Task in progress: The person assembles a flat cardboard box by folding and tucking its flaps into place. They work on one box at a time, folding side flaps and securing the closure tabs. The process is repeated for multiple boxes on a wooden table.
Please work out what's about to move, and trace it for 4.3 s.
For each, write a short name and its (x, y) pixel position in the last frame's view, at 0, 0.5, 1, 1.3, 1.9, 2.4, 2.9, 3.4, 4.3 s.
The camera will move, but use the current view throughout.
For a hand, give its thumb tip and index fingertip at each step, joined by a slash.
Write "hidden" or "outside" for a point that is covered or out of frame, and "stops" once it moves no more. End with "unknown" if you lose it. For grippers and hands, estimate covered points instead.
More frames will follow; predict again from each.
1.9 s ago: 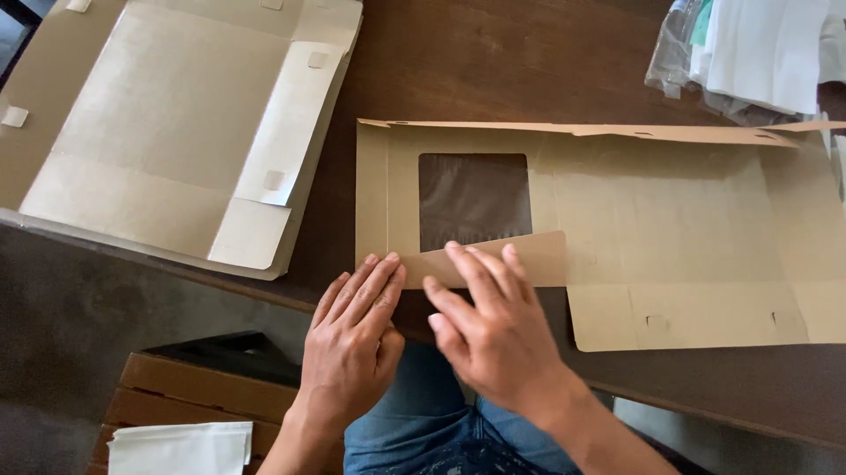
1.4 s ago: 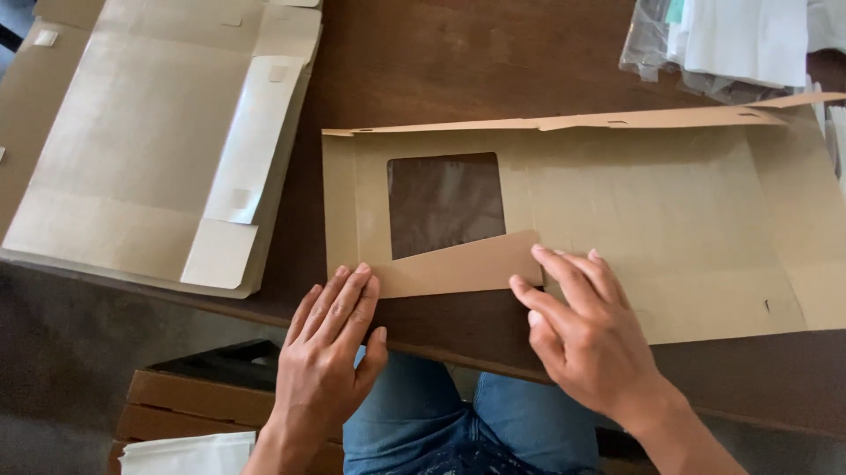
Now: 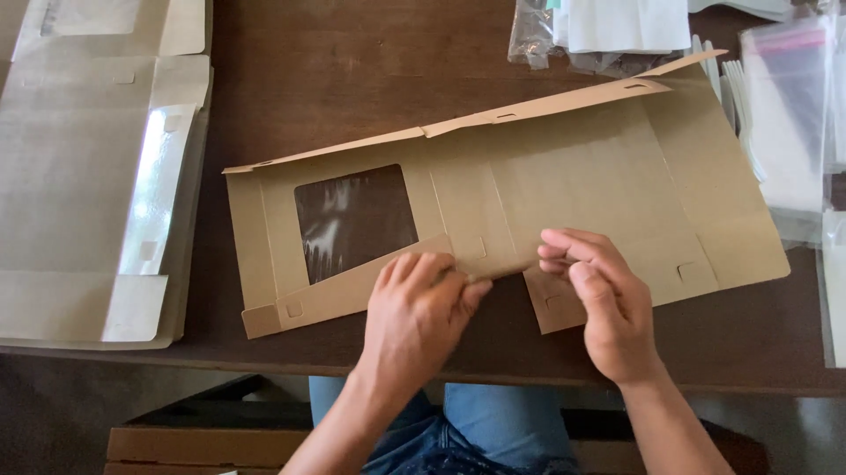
brown cardboard box blank with window: (496, 205) (493, 200) (483, 202) stops
left hand: (487, 290)/(465, 287) (468, 254)/(459, 220) (457, 245)/(454, 222) (464, 250)/(469, 221) (456, 246)/(471, 234) (454, 244)/(471, 234) (454, 240)/(467, 233) (455, 234)/(460, 230) (459, 236)/(441, 161)
right hand: (579, 267)/(546, 236) (517, 296)/(509, 263) (470, 306)/(457, 277) (477, 304)/(465, 277) (520, 292)/(510, 269) (461, 310)/(455, 282) (475, 306)/(461, 282) (516, 296)/(505, 271) (470, 312)/(459, 286)

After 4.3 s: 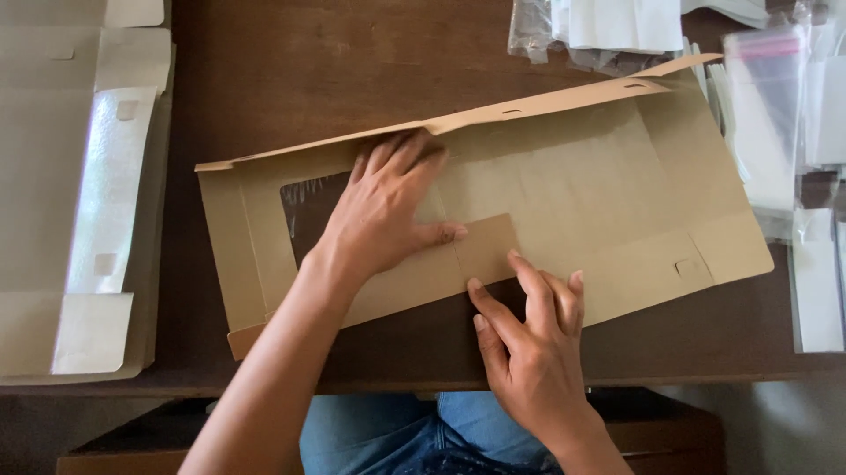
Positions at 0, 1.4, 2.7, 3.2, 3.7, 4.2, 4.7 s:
right hand: (484, 318)/(470, 290) (531, 302)/(519, 279) (540, 310)/(522, 275) (487, 324)/(464, 288) (545, 307)/(521, 275) (483, 315)/(470, 284) (539, 299)/(524, 274)

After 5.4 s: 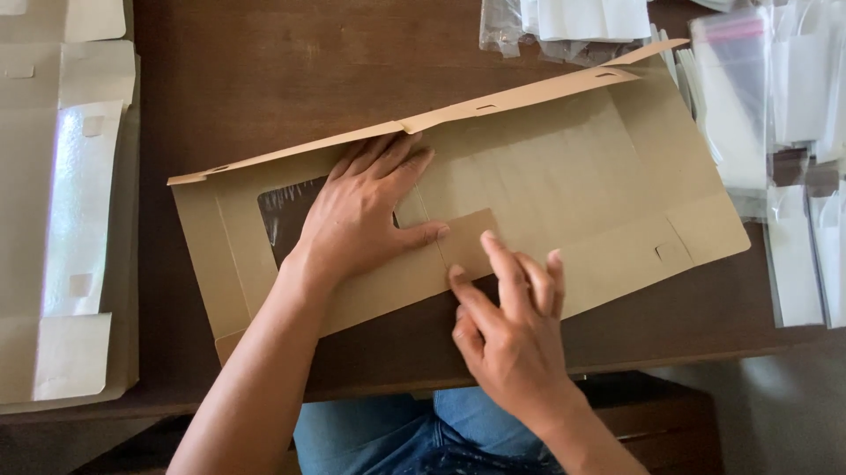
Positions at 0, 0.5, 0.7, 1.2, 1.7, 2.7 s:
right hand: (469, 308)/(454, 278) (504, 295)/(488, 266) (508, 293)/(503, 262) (462, 316)/(447, 279) (506, 297)/(500, 266) (517, 296)/(503, 269)

